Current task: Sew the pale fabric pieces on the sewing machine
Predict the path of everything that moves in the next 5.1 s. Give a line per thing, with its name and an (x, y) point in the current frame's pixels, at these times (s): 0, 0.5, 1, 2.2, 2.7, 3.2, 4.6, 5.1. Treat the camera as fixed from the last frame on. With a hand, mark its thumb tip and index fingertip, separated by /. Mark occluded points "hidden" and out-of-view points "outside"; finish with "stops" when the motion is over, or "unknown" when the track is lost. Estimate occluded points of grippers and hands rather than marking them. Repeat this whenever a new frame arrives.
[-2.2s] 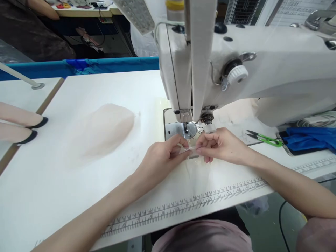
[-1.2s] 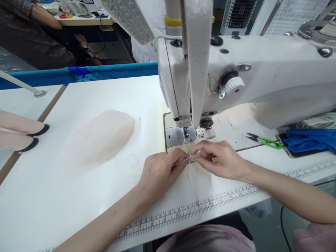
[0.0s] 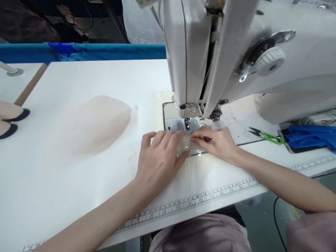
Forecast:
sheer pale fabric piece: (190, 150) (195, 147) (193, 145) (193, 144) (192, 152) (192, 137) (192, 144) (190, 142)
left hand: (183, 147)/(184, 137) (189, 151)/(194, 141) (186, 147)/(191, 135) (186, 144)/(191, 133) (177, 161)/(177, 167) (190, 141)/(184, 149) (184, 147)/(195, 139) (179, 143)/(185, 137)
right hand: (193, 138)/(190, 140) (199, 132)/(196, 131) (198, 137)/(196, 132) (200, 134)/(198, 130) (203, 153)/(204, 156) (206, 134)/(196, 133) (200, 140)/(196, 144) (201, 134)/(193, 136)

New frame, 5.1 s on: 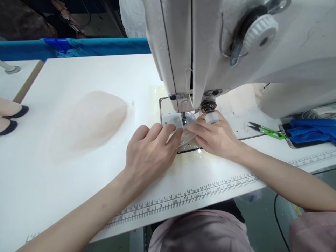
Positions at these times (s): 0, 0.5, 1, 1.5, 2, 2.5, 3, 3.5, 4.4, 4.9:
sheer pale fabric piece: (186, 137) (186, 127) (186, 138) (189, 139) (187, 134) (186, 133) (186, 132) (185, 132) (183, 134) (187, 134)
left hand: (175, 138)/(182, 131) (180, 131)/(186, 129) (184, 140)/(187, 138) (179, 145)/(191, 137) (179, 136)/(188, 128) (178, 137)/(187, 131) (180, 134)/(185, 128) (179, 132)/(185, 126) (174, 134)/(174, 131) (176, 135)/(187, 130)
right hand: (197, 129)/(190, 131) (194, 126)/(190, 127) (194, 134)/(193, 138) (197, 136)/(192, 142) (196, 129)/(190, 132) (192, 134)/(190, 131) (193, 132)/(191, 128) (192, 132)/(190, 127) (203, 127)/(190, 128) (203, 130)/(190, 129)

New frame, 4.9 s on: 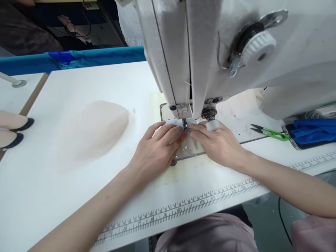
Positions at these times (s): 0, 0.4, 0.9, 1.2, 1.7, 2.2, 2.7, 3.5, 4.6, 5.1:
left hand: (178, 142)/(188, 135) (177, 144)/(189, 134) (176, 142)/(189, 132) (180, 151)/(191, 141) (184, 154)/(190, 143) (186, 158)/(191, 147) (186, 158)/(192, 147) (182, 152)/(187, 142) (186, 150)/(187, 137) (185, 143)/(184, 128)
right hand: (205, 135)/(191, 134) (202, 134)/(193, 131) (203, 135)/(194, 132) (201, 137)/(190, 134) (199, 146)/(193, 144) (198, 149)/(195, 151) (198, 149)/(197, 154) (198, 147)/(193, 147) (194, 143)/(190, 136) (193, 139)/(192, 132)

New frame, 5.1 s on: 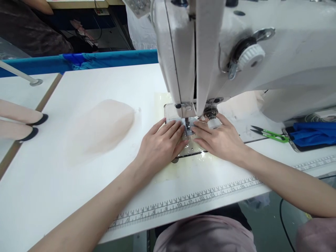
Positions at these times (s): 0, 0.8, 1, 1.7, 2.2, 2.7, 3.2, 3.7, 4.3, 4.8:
sheer pale fabric piece: (190, 137) (186, 148) (186, 153) (187, 150) (186, 162) (189, 155) (188, 153) (183, 155) stops
left hand: (187, 141)/(187, 127) (178, 143)/(176, 135) (181, 142)/(178, 144) (184, 139)/(183, 141) (193, 160)/(191, 162) (197, 150)/(192, 160) (189, 146)/(188, 151) (191, 148)/(188, 150) (187, 148)/(187, 148) (188, 147)/(186, 149)
right hand: (195, 138)/(194, 131) (198, 138)/(197, 134) (191, 154)/(192, 143) (197, 155)/(197, 149) (194, 159)/(193, 150) (193, 158)/(189, 141) (199, 149)/(195, 140) (193, 152)/(191, 142) (195, 147)/(193, 144) (195, 148)/(192, 148)

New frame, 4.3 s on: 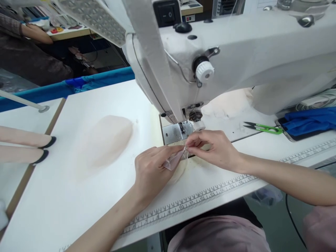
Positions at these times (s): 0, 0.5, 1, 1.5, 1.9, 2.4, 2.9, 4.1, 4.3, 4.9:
sheer pale fabric piece: (177, 160) (178, 160) (179, 165) (178, 171) (180, 170) (183, 169) (186, 164) (186, 150) (186, 149) (186, 146)
left hand: (182, 152)/(183, 152) (182, 151)/(181, 153) (185, 156)/(179, 159) (186, 160)/(184, 160) (186, 158)/(182, 156) (186, 160)/(189, 159) (184, 156)/(188, 154) (182, 152)/(190, 143) (182, 151)/(190, 142) (181, 149)/(187, 139)
right hand: (188, 150)/(186, 148) (189, 151)/(186, 152) (192, 153)/(190, 156) (194, 163)/(196, 167) (194, 164)/(196, 166) (194, 166)/(196, 168) (191, 154)/(192, 156) (197, 138)/(190, 138) stops

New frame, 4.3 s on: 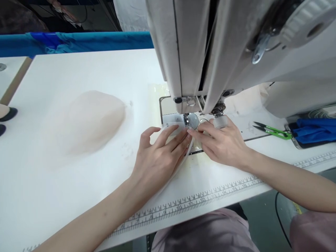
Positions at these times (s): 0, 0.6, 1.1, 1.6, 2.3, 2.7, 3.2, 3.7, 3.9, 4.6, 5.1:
sheer pale fabric piece: (190, 145) (190, 141) (190, 141) (190, 140) (185, 135) (186, 142) (188, 138) (189, 140) (188, 138) (190, 135) (189, 135)
left hand: (186, 146)/(195, 138) (184, 144)/(192, 133) (185, 143)/(192, 132) (186, 145)/(190, 133) (184, 133)/(187, 140) (189, 143)/(188, 143) (185, 154)/(197, 143) (183, 145)/(194, 135) (183, 140)/(193, 130) (181, 145)/(194, 135) (179, 139)/(192, 130)
right hand: (204, 134)/(193, 132) (204, 133)/(195, 131) (204, 132)/(195, 130) (202, 132)/(193, 132) (198, 127)/(195, 130) (198, 135)/(196, 138) (201, 139)/(199, 145) (201, 131)/(196, 138) (200, 129)/(195, 134) (204, 133)/(192, 133) (202, 130)/(193, 130)

